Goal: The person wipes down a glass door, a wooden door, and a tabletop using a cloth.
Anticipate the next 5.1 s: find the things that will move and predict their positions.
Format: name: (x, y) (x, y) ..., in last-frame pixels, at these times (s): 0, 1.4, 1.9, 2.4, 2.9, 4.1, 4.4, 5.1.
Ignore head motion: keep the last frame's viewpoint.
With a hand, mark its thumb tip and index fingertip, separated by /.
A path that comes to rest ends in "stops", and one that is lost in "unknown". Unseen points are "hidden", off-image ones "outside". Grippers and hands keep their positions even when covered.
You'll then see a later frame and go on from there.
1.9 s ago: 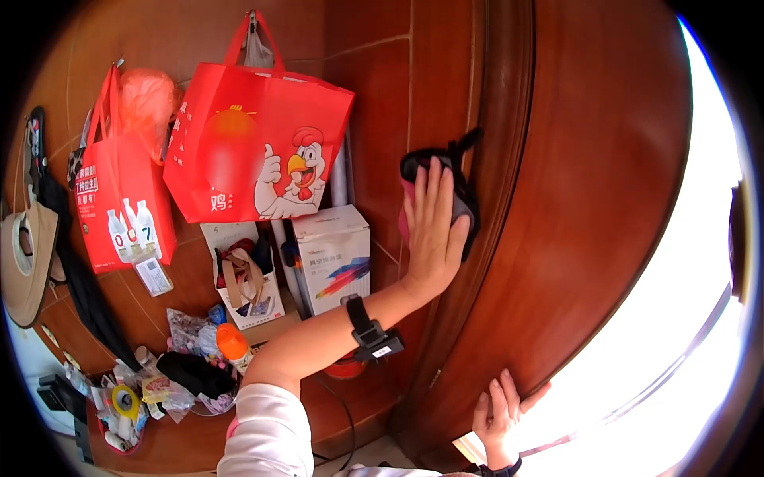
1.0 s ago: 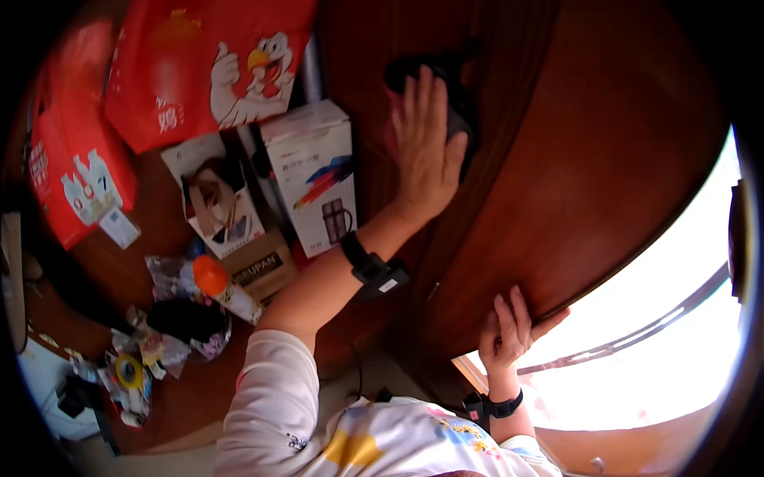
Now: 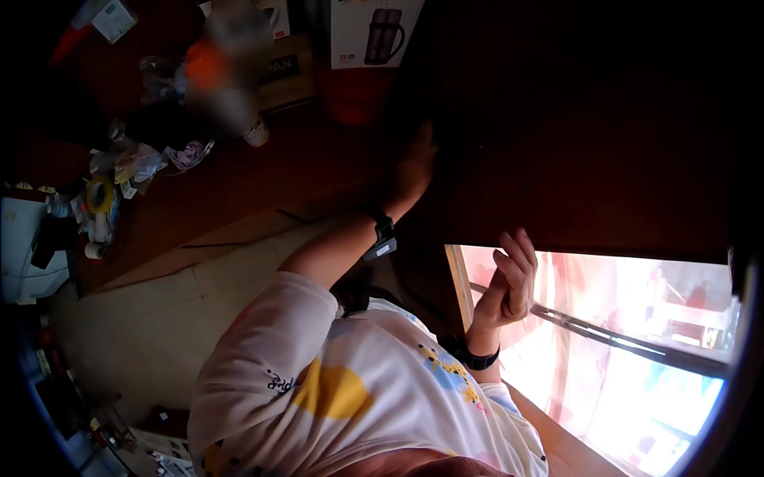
pink and black cleaning cloth: (430, 137) hidden hidden hidden hidden (601, 52) hidden hidden
right hand: (500, 263)/(490, 250) (501, 321)/(523, 313) (536, 308)/(579, 311) (536, 282)/(584, 275) (536, 271)/(574, 261) (512, 292)/(540, 279) (517, 293)/(550, 280) (549, 270)/(595, 271)

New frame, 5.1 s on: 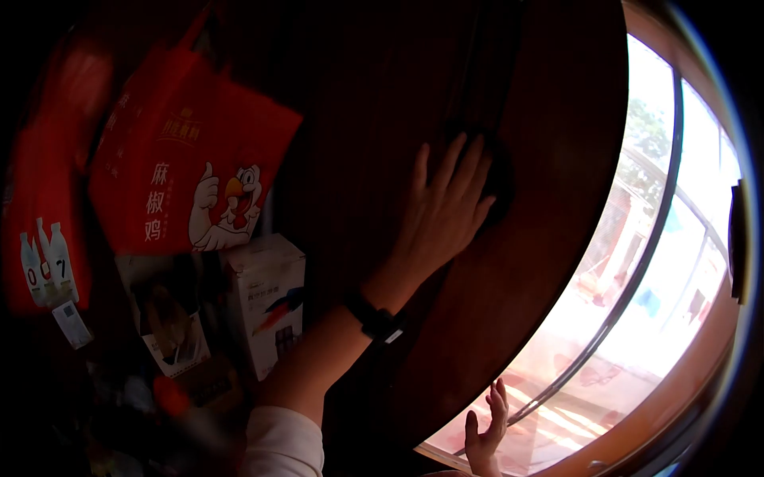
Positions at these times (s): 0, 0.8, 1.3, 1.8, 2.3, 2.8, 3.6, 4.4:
pink and black cleaning cloth: (466, 173) (486, 32) (458, 112) (395, 320) (373, 366) (409, 300) (398, 347) (365, 400)
left hand: (494, 184)/(485, 144) (513, 27)/(499, 3) (477, 153)/(473, 122) (404, 342)/(407, 320) (394, 371)/(393, 353) (414, 322)/(417, 304) (401, 360)/(398, 350) (373, 397)/(367, 395)
right hand: (476, 413)/(496, 391) (484, 402)/(498, 379) (471, 412)/(485, 389) (460, 417)/(475, 391) (455, 421)/(471, 391) (465, 417)/(472, 393) (460, 415)/(467, 393) (459, 414)/(464, 393)

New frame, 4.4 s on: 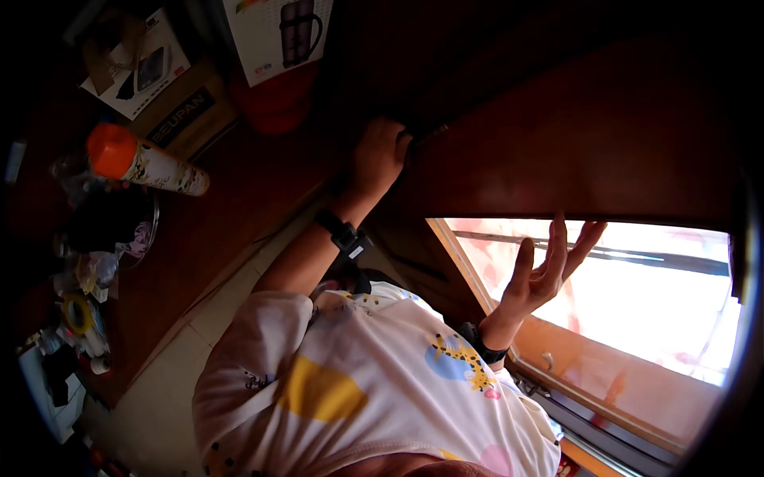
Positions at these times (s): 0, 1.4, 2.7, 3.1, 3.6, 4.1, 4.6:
pink and black cleaning cloth: (400, 134) (442, 85) (394, 131) (496, 69) outside hidden outside
left hand: (412, 132)/(404, 128) (444, 97)/(433, 93) (396, 128)/(386, 125) (516, 19)/outside unknown
right hand: (532, 234)/(557, 211) (549, 241)/(565, 220) (538, 246)/(559, 219) (542, 256)/(562, 231) (541, 258)/(555, 236) (536, 258)/(549, 237) (539, 252)/(548, 232)

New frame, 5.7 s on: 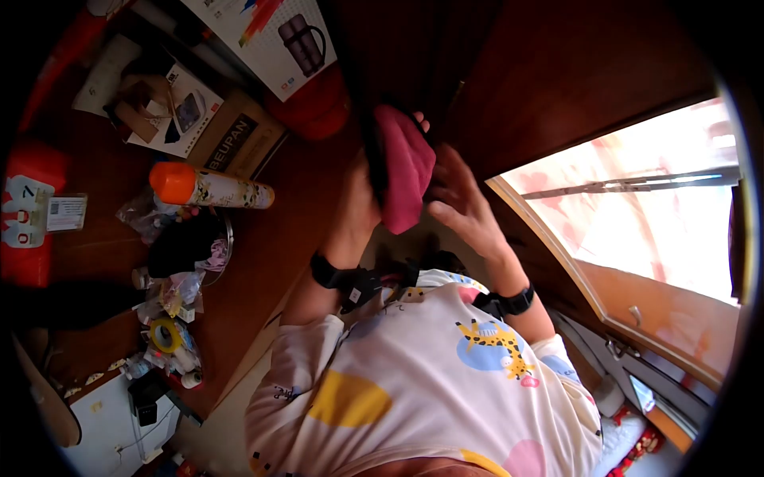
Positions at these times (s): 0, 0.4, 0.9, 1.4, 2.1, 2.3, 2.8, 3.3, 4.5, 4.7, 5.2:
pink and black cleaning cloth: (400, 165) (391, 167) (378, 169) (421, 55) (426, 140) (410, 126) (409, 130) (409, 135) (407, 143) (405, 134) (407, 130)
left hand: (369, 131)/(402, 114) (375, 164)/(375, 147) (388, 199)/(373, 163) (304, 221)/(297, 202) (310, 236)/(301, 213) stops
right hand: (425, 202)/(430, 158) (422, 167)/(419, 158) (393, 166)/(387, 151) (431, 84)/(420, 59) (414, 136)/(439, 128) (397, 125)/(421, 121) (405, 133)/(422, 121) (416, 131)/(420, 119) (420, 134)/(419, 129) (425, 122)/(422, 119) (419, 122)/(424, 124)

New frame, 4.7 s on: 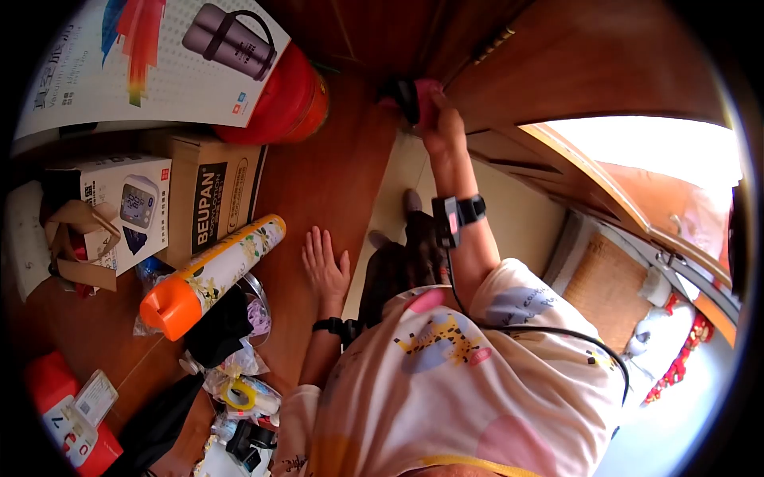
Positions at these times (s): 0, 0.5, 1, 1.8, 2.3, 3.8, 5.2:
pink and black cleaning cloth: (417, 101) (416, 94) (435, 55) (363, 101) (346, 131) (287, 180) (339, 164)
right hand: (437, 79)/(432, 76) (428, 80)/(433, 80) (435, 53)/(456, 52) (385, 118)/(381, 105) (372, 147)/(366, 132) (294, 207)/(276, 189) (338, 181)/(322, 161)

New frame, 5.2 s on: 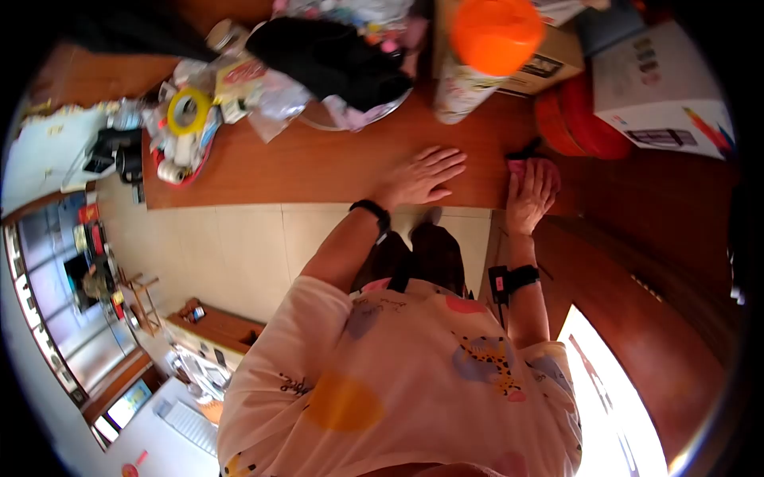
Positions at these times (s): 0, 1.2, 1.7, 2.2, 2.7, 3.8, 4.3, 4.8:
pink and black cleaning cloth: (532, 175) (406, 148) (233, 163) (365, 177) hidden (498, 193) (338, 169) (329, 146)
left hand: (450, 193)/(464, 165) (416, 166)/(405, 128) (242, 174)/(225, 159) (387, 204)/(378, 165) unknown
right hand: (515, 174)/(532, 158) (443, 213)/(437, 200) (441, 211)/(436, 199) (448, 218)/(441, 206) (493, 255)/(493, 243) (525, 256)/(525, 245) (341, 193)/(328, 174) (306, 167)/(300, 140)

